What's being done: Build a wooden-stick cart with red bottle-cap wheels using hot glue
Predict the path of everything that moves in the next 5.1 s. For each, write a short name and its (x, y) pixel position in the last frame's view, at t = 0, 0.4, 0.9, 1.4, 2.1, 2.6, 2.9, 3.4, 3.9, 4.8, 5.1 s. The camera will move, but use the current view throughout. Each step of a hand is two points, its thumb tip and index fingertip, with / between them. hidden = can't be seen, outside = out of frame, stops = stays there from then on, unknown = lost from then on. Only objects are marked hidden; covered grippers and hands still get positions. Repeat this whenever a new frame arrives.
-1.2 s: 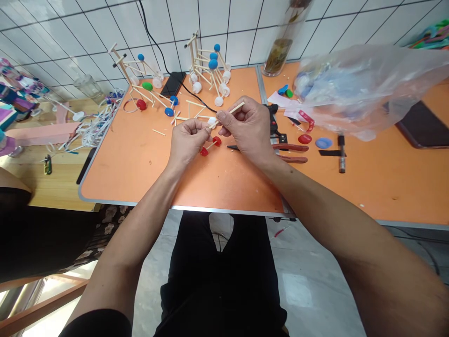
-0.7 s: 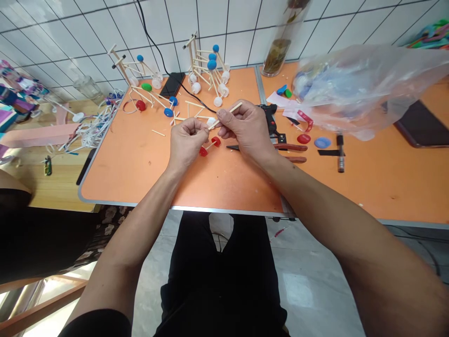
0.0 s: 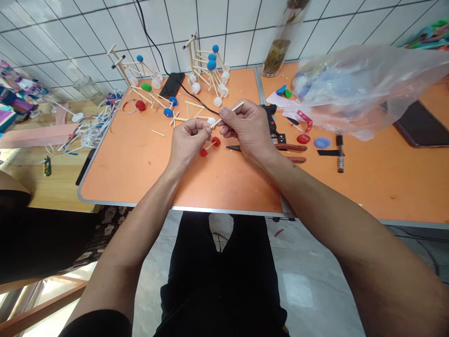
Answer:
short wooden stick: (227, 115) (226, 116) (225, 117) (257, 91) (241, 108) (239, 110) (238, 111) (222, 122) (219, 133) (217, 137) (217, 136)
left hand: (217, 128)/(209, 132) (211, 129)/(205, 133) (206, 135)/(206, 138) (201, 130)/(203, 131) (156, 116)/(153, 120) (135, 104)/(146, 124) (141, 100)/(142, 124) (198, 139)/(194, 148) (198, 138)/(197, 149) (205, 137)/(202, 147) (208, 139)/(203, 147)
right hand: (212, 100)/(227, 117) (207, 104)/(225, 118) (205, 101)/(228, 116) (242, 71)/(252, 98) (222, 100)/(241, 109) (219, 102)/(239, 111) (218, 98)/(238, 114) (216, 128)/(224, 131) (219, 139)/(221, 143) (219, 144)/(220, 145) (218, 143)/(222, 144)

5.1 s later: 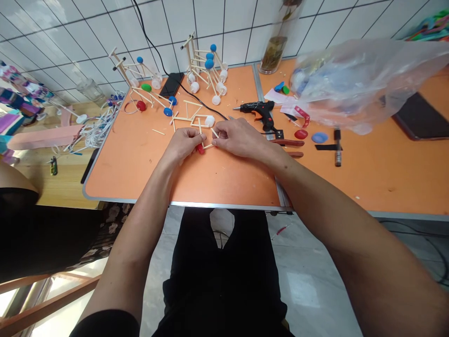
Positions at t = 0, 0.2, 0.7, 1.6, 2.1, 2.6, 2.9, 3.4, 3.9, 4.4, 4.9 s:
short wooden stick: (215, 134) (218, 128) (221, 122) (227, 115) (223, 119) (220, 122) stops
stick axle with two red bottle-cap wheels: (208, 147) (209, 142) (207, 138) (214, 137) (217, 137) stops
left hand: (207, 137)/(202, 144) (206, 135)/(201, 143) (210, 136)/(207, 141) (210, 137)/(212, 140) (212, 137)/(213, 140) (213, 136)/(212, 141) (214, 136)/(210, 142) (214, 135)/(209, 142) (215, 135)/(207, 142) (215, 135)/(209, 142) (217, 119)/(208, 136)
right hand: (216, 140)/(220, 141) (213, 135)/(224, 139) (205, 122)/(219, 128) (210, 111)/(226, 118) (209, 120)/(223, 125) (213, 125)/(221, 127) (214, 126)/(220, 128) (210, 127)/(220, 129) stops

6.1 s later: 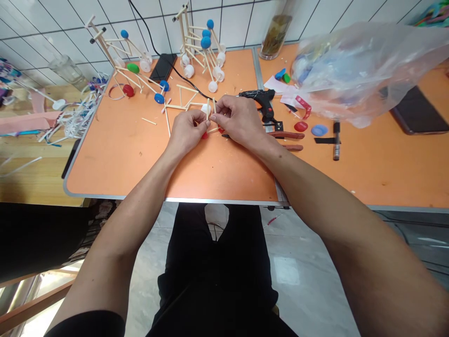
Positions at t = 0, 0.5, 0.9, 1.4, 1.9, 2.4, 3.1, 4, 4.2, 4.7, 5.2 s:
short wooden stick: (215, 110) (214, 110) (214, 110) (215, 111) (215, 112) (214, 112) (214, 110) (216, 108) (210, 108) (185, 88) (195, 86)
black hot glue gun: (262, 98) (262, 98) (262, 98) (262, 98) (262, 98) (262, 98) (262, 98) (262, 98) (262, 98) (259, 97) (262, 87)
left hand: (206, 124)/(204, 128) (206, 124)/(204, 128) (206, 125)/(204, 129) (207, 125)/(204, 129) (209, 125)/(205, 128) (208, 125)/(204, 128) (214, 120)/(204, 128) (212, 108)/(198, 111) (218, 104)/(203, 109) (193, 82)/(186, 98) (188, 73)/(184, 84)
right hand: (204, 118)/(216, 119) (205, 117)/(216, 119) (204, 119)/(216, 119) (204, 118)/(216, 119) (202, 119)/(213, 118) (201, 119)/(214, 119) (198, 120)/(213, 120) (198, 111)/(216, 114) (203, 114)/(212, 121) (264, 99)/(266, 85) (262, 106)/(270, 88)

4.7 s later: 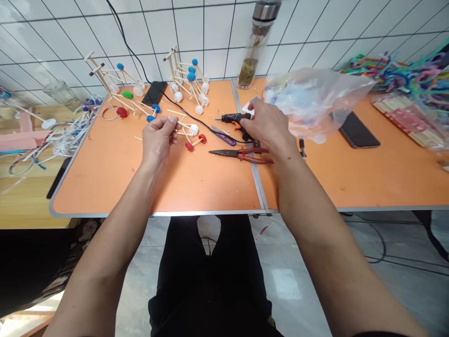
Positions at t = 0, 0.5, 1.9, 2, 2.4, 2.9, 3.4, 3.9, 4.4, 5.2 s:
short wooden stick: (175, 113) (184, 111) (180, 107) (180, 107) (187, 111) (197, 115) (199, 116) (196, 114) (209, 115) (200, 113)
black hot glue gun: (239, 120) (240, 112) (219, 91) (219, 92) (234, 83) (226, 90) (226, 93) (226, 95) (233, 85) (231, 90)
left hand: (182, 109)/(176, 122) (178, 100)/(174, 109) (173, 100)/(171, 107) (173, 102)/(170, 108) (185, 96)/(181, 108) (189, 90)/(186, 114) (195, 97)/(185, 113) (202, 101)/(191, 116) (220, 115)/(210, 127) (203, 101)/(194, 111)
right hand: (243, 121)/(244, 110) (242, 127)/(247, 112) (212, 98)/(226, 108) (213, 99)/(226, 109) (219, 101)/(233, 103) (209, 116)/(218, 114) (207, 117)/(220, 116) (209, 115)/(221, 119) (207, 103)/(222, 109) (207, 108)/(226, 115)

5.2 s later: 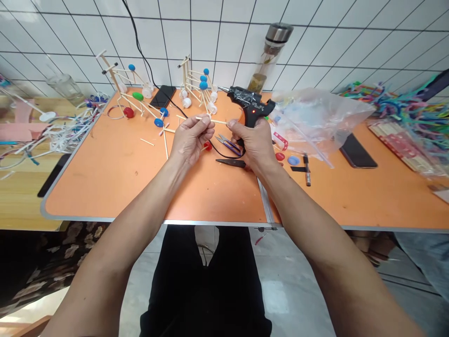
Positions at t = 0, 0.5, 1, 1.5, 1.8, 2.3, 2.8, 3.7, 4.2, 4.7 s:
short wooden stick: (213, 121) (193, 114) (185, 112) stops
black hot glue gun: (248, 103) (241, 105) (237, 109) (236, 110) (237, 110) (237, 110) (237, 110) (237, 110) (237, 110) (241, 109)
left hand: (217, 110)/(206, 119) (194, 101)/(187, 114) (182, 107)/(178, 112) (183, 106)/(180, 112) (187, 105)/(184, 110) (182, 110)/(183, 107) stops
right hand: (221, 117)/(238, 125) (227, 105)/(231, 122) (229, 110)/(229, 127) (230, 111)/(230, 127) (231, 112)/(231, 131) (230, 109)/(231, 129) (226, 108)/(228, 130) (226, 108)/(228, 129) (224, 108)/(227, 128) (223, 116)/(233, 126)

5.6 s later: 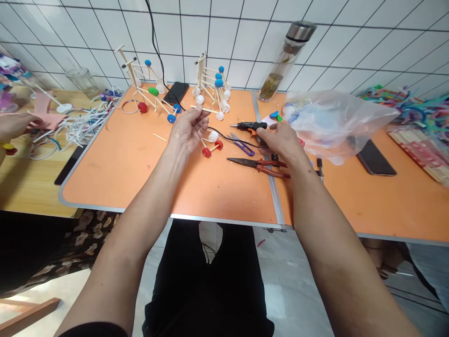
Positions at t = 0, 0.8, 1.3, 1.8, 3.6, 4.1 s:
short wooden stick: (204, 110) (230, 135) (235, 130) (235, 131) (219, 140) (219, 139)
left hand: (200, 103)/(201, 101) (240, 124)/(222, 131) (203, 135)/(198, 143) unknown

